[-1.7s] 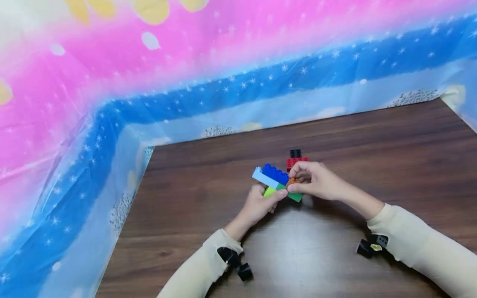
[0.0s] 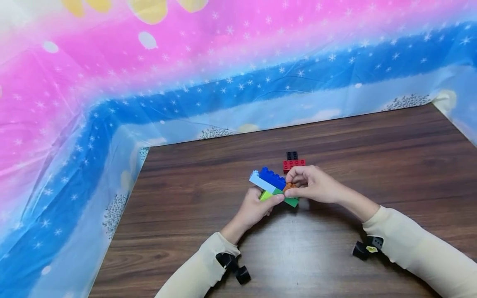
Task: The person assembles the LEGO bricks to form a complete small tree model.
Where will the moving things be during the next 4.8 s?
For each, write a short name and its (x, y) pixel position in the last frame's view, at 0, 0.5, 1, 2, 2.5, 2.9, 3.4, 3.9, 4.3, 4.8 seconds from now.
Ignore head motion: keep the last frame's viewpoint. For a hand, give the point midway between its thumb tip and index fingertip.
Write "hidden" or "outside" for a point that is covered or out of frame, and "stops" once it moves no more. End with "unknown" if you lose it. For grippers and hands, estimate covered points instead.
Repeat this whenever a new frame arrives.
orange LEGO brick: (289, 187) (291, 183) (292, 192) (294, 194) stops
red LEGO brick: (294, 165) (294, 165) (292, 169) (291, 174) (286, 178) stops
left hand: (275, 194) (271, 185) (271, 190) (277, 188) stops
right hand: (280, 188) (283, 159) (288, 175) (282, 171) (279, 177) stops

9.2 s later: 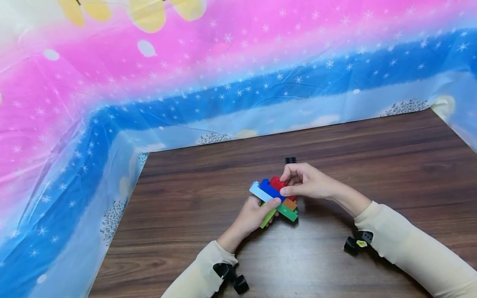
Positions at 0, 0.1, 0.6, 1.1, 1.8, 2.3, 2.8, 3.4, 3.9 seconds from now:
small black LEGO brick: (290, 161) (290, 161) (290, 161) (290, 164) (297, 176) (287, 176) (285, 172) stops
right hand: (276, 187) (275, 187) (272, 183) (282, 167) (284, 183) (281, 174) (281, 171) (281, 175) (281, 175)

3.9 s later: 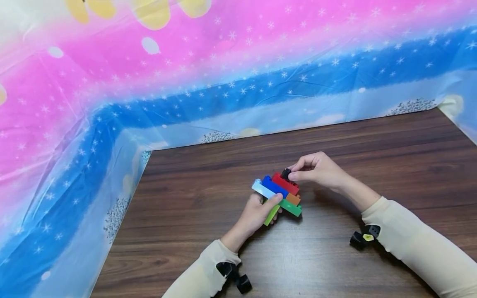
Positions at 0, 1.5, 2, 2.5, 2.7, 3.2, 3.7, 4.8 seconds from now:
multicolored LEGO tree model: (277, 195) (277, 196) (276, 195) (275, 195) (276, 196) (274, 195) (275, 193) (294, 191)
orange LEGO brick: (294, 199) (293, 200) (292, 199) (292, 199) (292, 199) (291, 200) (291, 191) (308, 181)
red LEGO brick: (285, 185) (285, 185) (284, 184) (284, 185) (284, 185) (282, 185) (279, 177) (293, 174)
small black LEGO brick: (287, 175) (286, 176) (285, 175) (285, 175) (284, 175) (283, 175) (282, 169) (291, 165)
right hand: (284, 174) (285, 177) (283, 175) (282, 176) (282, 177) (282, 176) (283, 169) (302, 182)

